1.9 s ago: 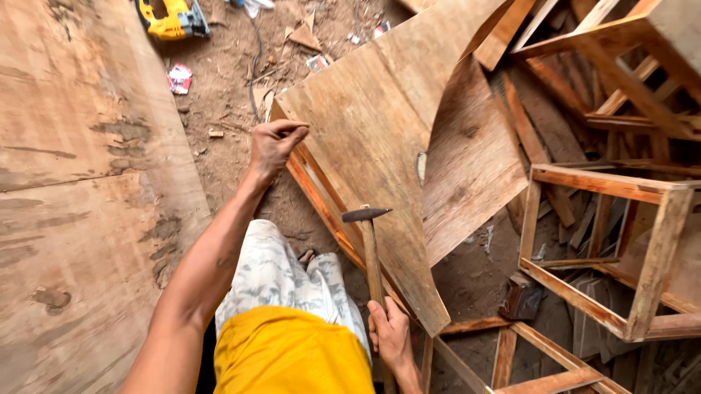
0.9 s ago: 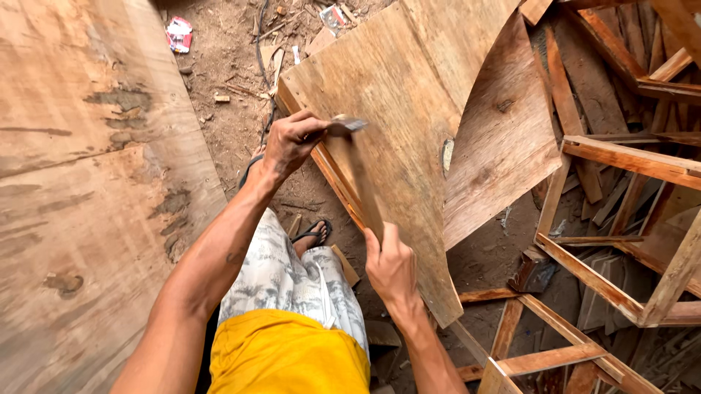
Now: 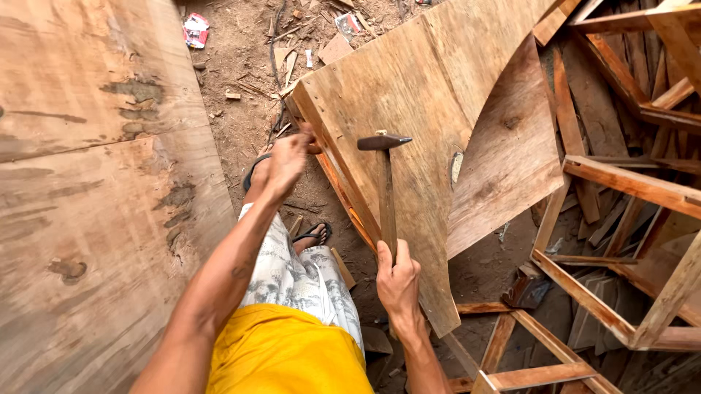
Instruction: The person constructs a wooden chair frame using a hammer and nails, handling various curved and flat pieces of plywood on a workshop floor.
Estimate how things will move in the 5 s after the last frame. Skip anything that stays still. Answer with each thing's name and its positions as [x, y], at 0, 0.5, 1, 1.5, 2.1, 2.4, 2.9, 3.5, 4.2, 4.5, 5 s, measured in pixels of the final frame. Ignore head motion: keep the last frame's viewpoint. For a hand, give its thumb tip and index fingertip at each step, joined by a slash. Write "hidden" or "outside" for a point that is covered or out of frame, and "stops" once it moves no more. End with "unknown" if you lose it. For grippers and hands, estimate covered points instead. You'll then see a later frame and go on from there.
hammer with wooden handle: [387, 192] [380, 196] [380, 183] [473, 156] [396, 178] [383, 189] [502, 169] [479, 245] [434, 173] [378, 176] [398, 172]
wooden chair frame with curved plywood panels: [416, 151] [417, 152] [419, 151] [417, 147] [421, 150] [420, 152] [419, 146] [421, 135] [418, 145] stops
left hand: [303, 122]/[309, 147] [327, 116]/[319, 150] [343, 124]/[326, 148] [343, 123]/[334, 141] [341, 118]/[330, 148] [339, 119]/[338, 155] [343, 121]/[337, 147] [340, 115]/[333, 146] [341, 120]/[335, 149] [339, 115]/[336, 147] [344, 121]/[335, 151]
right hand: [383, 242]/[385, 248] [375, 245]/[378, 257] [380, 238]/[384, 240] [412, 246]/[410, 249] [389, 234]/[390, 241] [380, 243]/[383, 246] [424, 249]/[421, 248] [401, 241]/[397, 240] [397, 234]/[401, 238] [370, 225]/[379, 227] [379, 228]/[388, 232]

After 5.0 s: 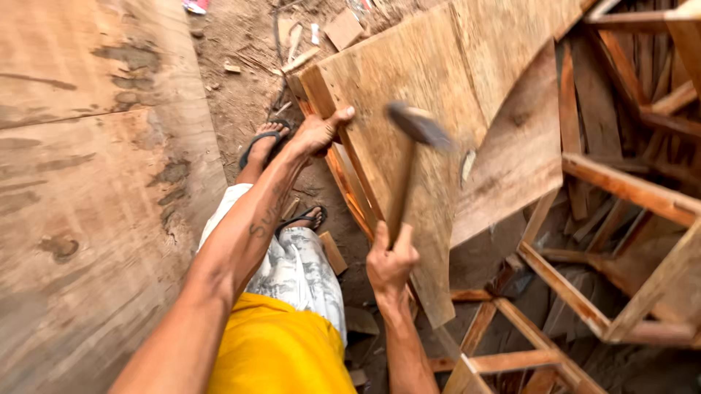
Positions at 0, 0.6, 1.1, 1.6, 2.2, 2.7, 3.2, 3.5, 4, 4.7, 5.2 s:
hammer with wooden handle: [406, 173] [376, 178] [415, 214] [419, 249] [393, 267] [389, 268] [393, 269] [404, 269] [390, 255] [375, 251] [393, 226]
wooden chair frame with curved plywood panels: [430, 148] [433, 154] [436, 167] [424, 139] stops
small metal nail: hidden hidden hidden hidden hidden hidden [321, 205] [347, 166] [367, 128] [373, 144] [370, 149]
left hand: [356, 115]/[342, 144] [356, 113]/[346, 144] [340, 109]/[337, 145] [289, 164]/[288, 175] [312, 194]/[314, 204] [316, 198]/[312, 211] [310, 217]/[313, 227] [344, 175]/[349, 171] [362, 129]/[365, 142] [375, 146]/[379, 142] [371, 150]/[374, 148]
right hand: [383, 228]/[391, 232] [368, 224]/[373, 226] [398, 255]/[395, 262] [413, 279]/[400, 285] [386, 297]/[373, 300] [377, 298]/[366, 300] [382, 298]/[371, 299] [386, 302]/[376, 303] [365, 292]/[356, 293] [354, 291]/[346, 296] [371, 277]/[364, 282]

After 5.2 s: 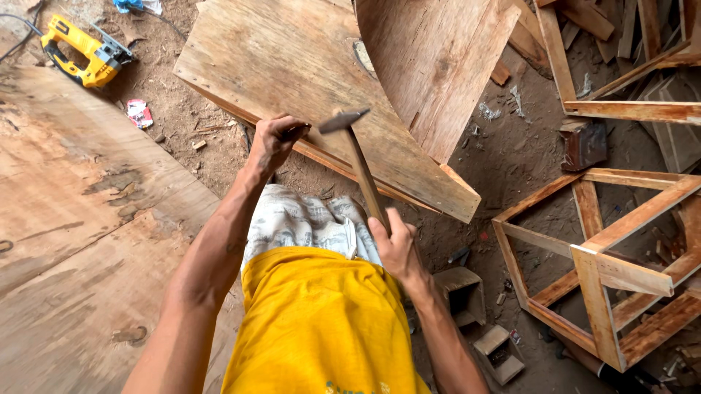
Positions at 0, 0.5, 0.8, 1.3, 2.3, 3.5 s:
hammer with wooden handle: [361, 166] [348, 162] [352, 161] [333, 168] [369, 149] [333, 177]
wooden chair frame with curved plywood panels: [335, 74] [335, 74] [335, 74] [335, 74] [336, 97] [334, 92]
left hand: [305, 128]/[307, 126] [305, 132]/[305, 130] [263, 126]/[266, 127] [242, 122]/[275, 137] [271, 117]/[276, 135] [270, 118]/[270, 139]
right hand: [375, 219]/[378, 227] [360, 209]/[366, 214] [367, 214]/[374, 212] [349, 212]/[360, 214] [367, 202]/[379, 207] [347, 213]/[358, 211]

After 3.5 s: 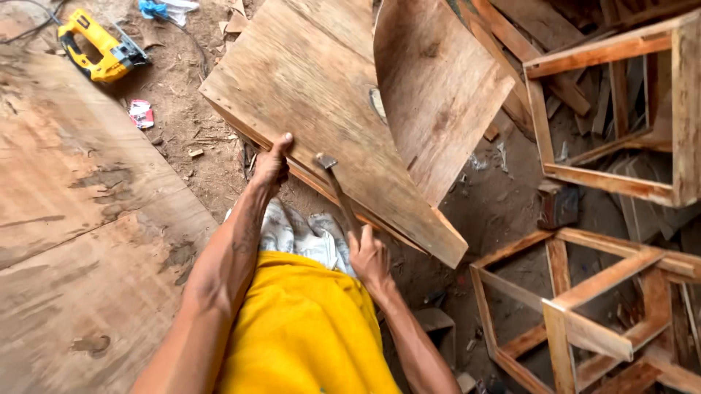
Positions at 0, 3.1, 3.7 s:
hammer with wooden handle: [342, 197] [371, 232] [390, 233]
wooden chair frame with curved plywood panels: [348, 118] [316, 89] [316, 89]
right hand: [352, 234]/[362, 232] [358, 272]/[359, 271] [375, 268]/[368, 277]

